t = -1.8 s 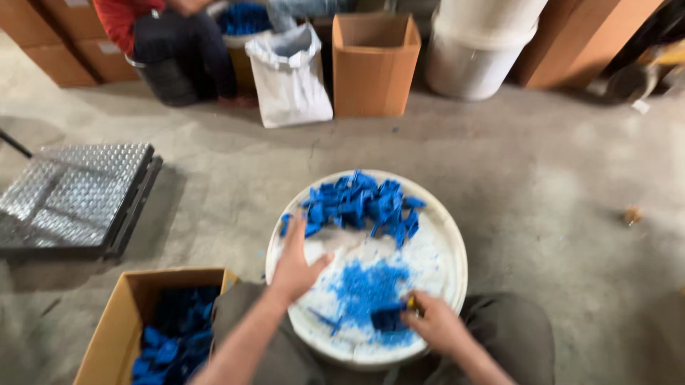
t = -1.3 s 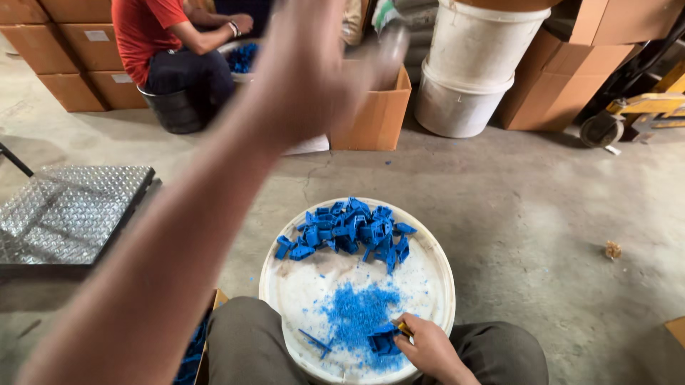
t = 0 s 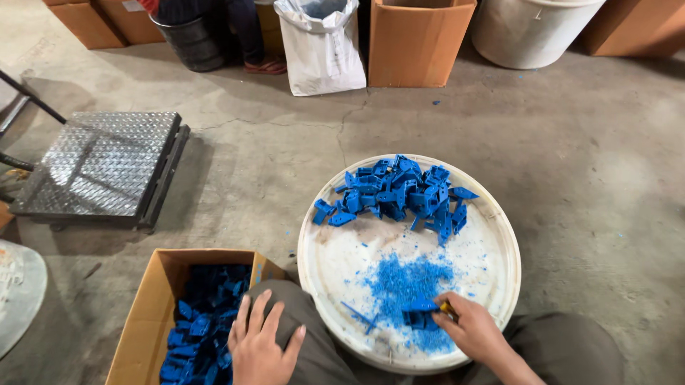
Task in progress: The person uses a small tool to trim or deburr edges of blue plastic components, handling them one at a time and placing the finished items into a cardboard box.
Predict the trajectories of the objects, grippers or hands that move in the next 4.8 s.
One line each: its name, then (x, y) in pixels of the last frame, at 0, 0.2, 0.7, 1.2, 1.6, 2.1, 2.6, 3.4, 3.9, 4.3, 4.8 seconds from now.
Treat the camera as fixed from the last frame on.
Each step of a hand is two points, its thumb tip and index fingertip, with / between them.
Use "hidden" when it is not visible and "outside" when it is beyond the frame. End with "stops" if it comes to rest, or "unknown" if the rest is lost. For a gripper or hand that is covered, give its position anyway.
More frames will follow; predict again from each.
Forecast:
blue plastic component: (421, 315) (433, 335) (437, 323) (432, 320) (445, 313) (455, 312) (450, 308) (446, 325) (443, 336) (438, 322) (446, 324)
yellow utility knife: (446, 309) (458, 329) (466, 325) (459, 321) (471, 317) (474, 325) (473, 317) (468, 330) (465, 339) (460, 328) (469, 331)
left hand: (301, 329)/(280, 302) (297, 335)/(279, 316) (291, 324)/(272, 310) (284, 355)/(260, 331) (322, 374)/(305, 333) (374, 342)/(332, 304) (385, 327)/(341, 287) outside/(565, 362) unknown
right hand: (435, 317)/(438, 304) (449, 338)/(450, 320) (451, 335)/(460, 326) (448, 325)/(454, 320) (455, 319)/(460, 318) (468, 325)/(475, 317) (465, 321)/(471, 311) (459, 339)/(462, 329) (460, 340)/(464, 334) (457, 331)/(460, 321) (460, 331)/(465, 322)

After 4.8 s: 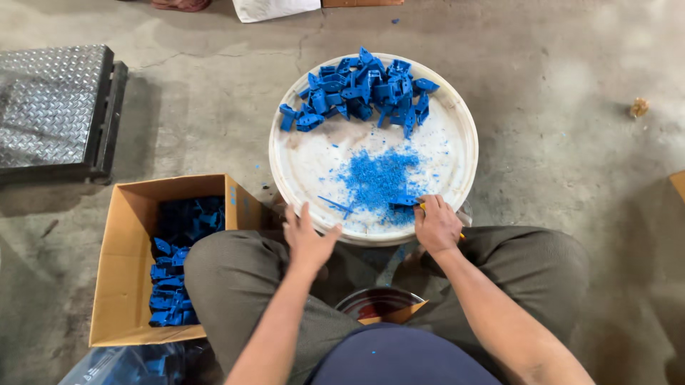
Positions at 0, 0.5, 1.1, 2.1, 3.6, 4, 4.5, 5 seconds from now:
blue plastic component: (404, 204) (403, 201) (402, 198) (372, 176) (402, 230) (398, 228) (404, 212) (396, 212)
yellow utility knife: (423, 206) (422, 202) (418, 192) (395, 171) (418, 224) (414, 222) (426, 207) (401, 231)
left hand: (341, 227)/(305, 199) (366, 238)/(344, 208) (355, 220)/(329, 193) (387, 295)/(372, 293) (379, 259)/(368, 239) (376, 261)/(365, 236) (378, 227)/(369, 205) (378, 203)/(380, 204)
right hand: (416, 208)/(420, 199) (417, 206)/(419, 198) (415, 198)/(419, 190) (382, 178)/(391, 174) (416, 229)/(423, 225) (411, 224)/(420, 221) (419, 214)/(423, 217) (385, 233)/(386, 226)

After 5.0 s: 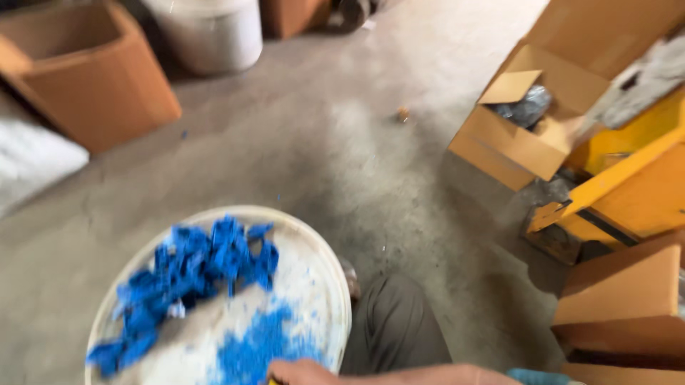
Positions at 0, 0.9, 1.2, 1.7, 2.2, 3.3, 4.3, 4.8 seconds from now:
blue plastic component: (255, 350) outside outside outside (244, 383) outside outside outside
yellow utility knife: (273, 381) (258, 361) (256, 368) (257, 369) (259, 381) (255, 369) (257, 375) (261, 371)
left hand: (227, 368)/(231, 360) (199, 375)/outside (212, 371)/(219, 374) (212, 373)/(220, 379) (213, 371)/(219, 381) (217, 369)/(239, 376) (225, 366)/(241, 381) (228, 366)/outside
right hand: outside outside/(250, 363) outside/(251, 369) outside/(254, 368) outside/(270, 379) outside/(256, 369) outside/(265, 374) outside/(263, 373)

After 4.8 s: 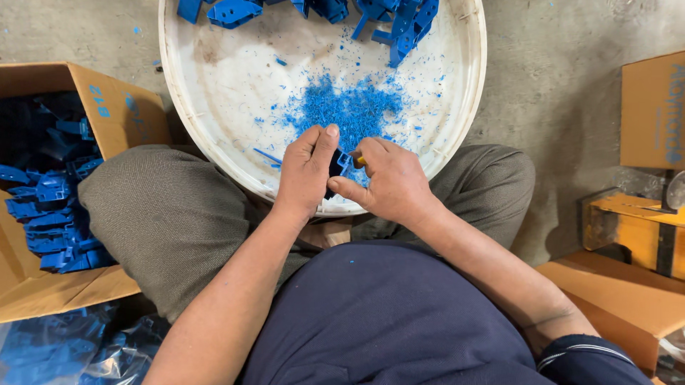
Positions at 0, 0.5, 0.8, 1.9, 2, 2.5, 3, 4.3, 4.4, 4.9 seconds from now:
blue plastic component: (339, 166) (339, 166) (335, 161) (336, 157) (334, 158) (337, 136) (335, 134) (339, 165) stops
left hand: (332, 129)/(326, 160) (335, 128)/(325, 158) (315, 124)/(324, 147) (322, 124)/(321, 147) (327, 128)/(322, 148) (336, 144)/(326, 134) (328, 130)/(323, 129) (336, 124)/(330, 152) stops
right hand: (330, 187)/(358, 163) (331, 184)/(356, 169) (336, 178)/(360, 180) (338, 176)/(359, 165) (341, 176)/(360, 161) (335, 170)/(363, 165) (336, 172)/(362, 163) (328, 200)/(358, 166) stops

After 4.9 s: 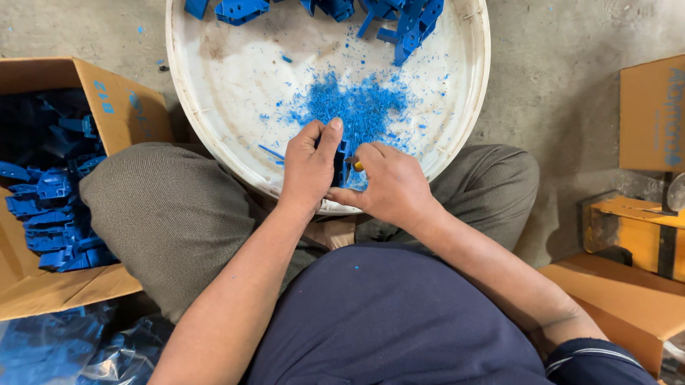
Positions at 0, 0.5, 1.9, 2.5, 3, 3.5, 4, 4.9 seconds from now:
blue plastic component: (341, 163) (339, 160) (334, 147) (335, 151) (337, 155) (329, 141) (335, 133) (336, 137)
yellow utility knife: (359, 166) (356, 166) (360, 167) (371, 156) (361, 159) (364, 155) (366, 151) (389, 144)
left hand: (336, 122)/(330, 152) (335, 119)/(329, 148) (307, 121)/(314, 126) (324, 118)/(320, 129) (329, 122)/(325, 142) (333, 117)/(327, 126) (345, 103)/(332, 121) (342, 105)/(332, 124)
right hand: (332, 196)/(362, 167) (329, 195)/(357, 166) (337, 174)/(360, 173) (340, 180)/(363, 159) (334, 186)/(360, 161) (342, 173)/(363, 154) (345, 158)/(363, 142) (360, 147)/(365, 145)

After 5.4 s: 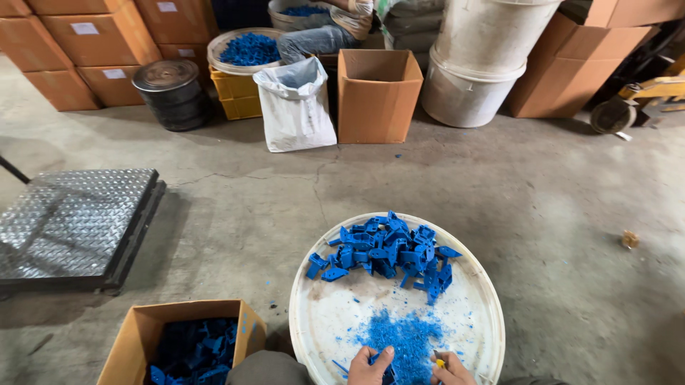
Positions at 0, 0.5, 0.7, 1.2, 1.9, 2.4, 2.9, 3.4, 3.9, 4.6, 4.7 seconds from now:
blue plastic component: (384, 371) (361, 357) (363, 358) (364, 358) (364, 361) (363, 362) (355, 367) (360, 379) (364, 371) (385, 353) (388, 355)
yellow utility knife: (439, 365) (433, 364) (431, 363) (429, 362) (425, 363) (422, 364) (419, 338) (621, 290) (405, 366) (411, 342) (411, 342)
left hand: (392, 347)/(381, 360) (378, 340)/(364, 347) (380, 342)/(365, 350) (379, 340)/(364, 350) (380, 343)/(365, 353) (381, 346)/(364, 350) (367, 348)/(356, 352) (362, 354)/(356, 361) (358, 342)/(359, 346) (370, 337)/(382, 341) (372, 333)/(386, 341)

